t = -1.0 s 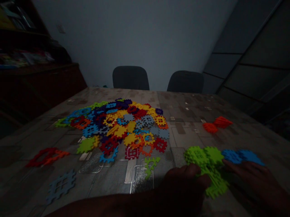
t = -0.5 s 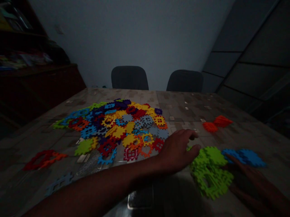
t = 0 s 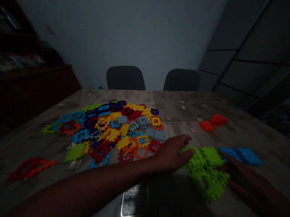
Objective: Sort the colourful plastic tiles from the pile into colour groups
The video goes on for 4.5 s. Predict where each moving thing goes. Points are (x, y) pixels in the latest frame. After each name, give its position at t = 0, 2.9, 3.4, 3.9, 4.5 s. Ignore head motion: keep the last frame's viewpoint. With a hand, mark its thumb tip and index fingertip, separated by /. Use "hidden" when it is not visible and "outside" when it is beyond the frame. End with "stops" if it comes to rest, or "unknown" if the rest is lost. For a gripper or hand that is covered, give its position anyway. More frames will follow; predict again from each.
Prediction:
green triangular tile: (146, 170) (146, 170) (146, 170) (146, 170) (141, 179)
left hand: (195, 153)/(193, 141) (194, 215)/(199, 194) outside unknown

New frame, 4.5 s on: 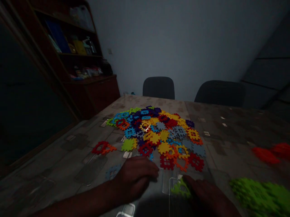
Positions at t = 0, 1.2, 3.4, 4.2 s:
green triangular tile: (180, 189) (180, 190) outside hidden
left hand: (151, 175)/(158, 182) (142, 153)/(150, 147) outside outside
right hand: (200, 196)/(184, 180) (197, 191)/(178, 179) unknown

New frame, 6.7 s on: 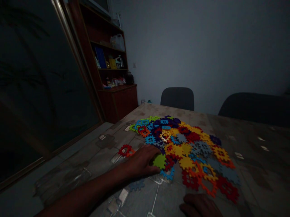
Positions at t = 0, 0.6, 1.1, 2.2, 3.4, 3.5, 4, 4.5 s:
solid green square tile: (159, 162) (167, 174) stops
solid yellow square tile: (178, 151) (178, 151) (178, 151) (180, 152) (181, 190) (182, 188) (186, 191) (188, 195)
solid yellow square tile: (186, 163) (186, 163) (186, 169) (186, 172) (189, 205) (189, 203) (188, 202) hidden
left hand: (159, 173)/(161, 156) (169, 159)/(173, 144) (169, 157)/(176, 142) (176, 161)/(178, 149) (177, 203)/(178, 181) (176, 201)/(178, 179) (177, 201)/(182, 180) (188, 216)/(191, 181)

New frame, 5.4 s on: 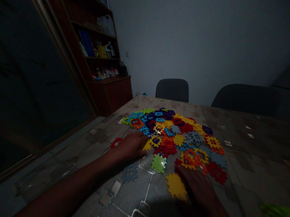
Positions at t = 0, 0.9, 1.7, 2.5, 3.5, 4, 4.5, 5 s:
solid yellow square tile: (147, 145) (155, 158) (176, 181) (182, 187) (185, 192) stops
yellow open-frame tile: (189, 160) (189, 160) (189, 160) (189, 160) (189, 160) (194, 164) (204, 163) (198, 173)
orange open-frame tile: (192, 158) (192, 158) (192, 158) (192, 158) (192, 158) (196, 152) (203, 152) (201, 154)
left hand: (145, 151)/(147, 144) (153, 164)/(157, 153) (174, 182)/(177, 182) (178, 201)/(188, 175) (181, 211)/(186, 174) outside/(186, 176) (187, 216)/(186, 178) outside/(189, 179)
right hand: (182, 193)/(178, 169) (184, 196)/(181, 169) (191, 200)/(189, 168) (188, 195)/(191, 166) (204, 179)/(192, 162) (198, 169)/(194, 156) (205, 167)/(202, 155) (207, 174)/(206, 160)

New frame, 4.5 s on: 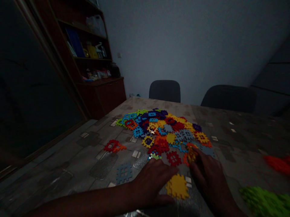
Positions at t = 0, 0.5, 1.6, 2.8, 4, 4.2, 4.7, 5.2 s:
yellow open-frame tile: hidden hidden (194, 148) (188, 168) (196, 185) (199, 191) (198, 193) (197, 194)
yellow open-frame tile: (192, 157) (188, 167) (188, 168) (191, 175) hidden hidden hidden hidden
orange open-frame tile: (192, 148) (191, 150) (185, 138) (183, 142) stops
right hand: (194, 161)/(192, 151) (196, 168)/(195, 156) (195, 137)/(191, 127) (198, 182)/(192, 159) (206, 194)/(198, 166) (209, 201)/(201, 168) (212, 197)/(198, 168) (212, 203)/(195, 172)

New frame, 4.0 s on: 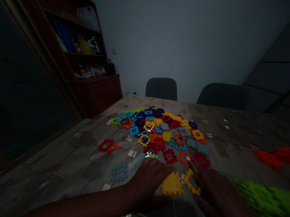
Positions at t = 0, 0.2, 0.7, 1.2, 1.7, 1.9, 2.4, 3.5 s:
solid yellow square tile: (172, 184) (172, 184) (172, 183) (173, 183) (173, 179) (170, 178) (170, 185) (172, 185)
yellow open-frame tile: (192, 181) (194, 188) (194, 190) (193, 191) (197, 196) stops
left hand: (171, 203)/(175, 171) (171, 206)/(175, 171) (174, 201)/(175, 169) (176, 208)/(176, 169) (176, 196)/(176, 163) (173, 194)/(173, 162) (169, 199)/(175, 169) (173, 204)/(177, 168)
right hand: (201, 190)/(193, 163) (204, 197)/(197, 165) (206, 192)/(194, 165) (207, 198)/(191, 169) (207, 201)/(193, 169) (207, 201)/(194, 168) stops

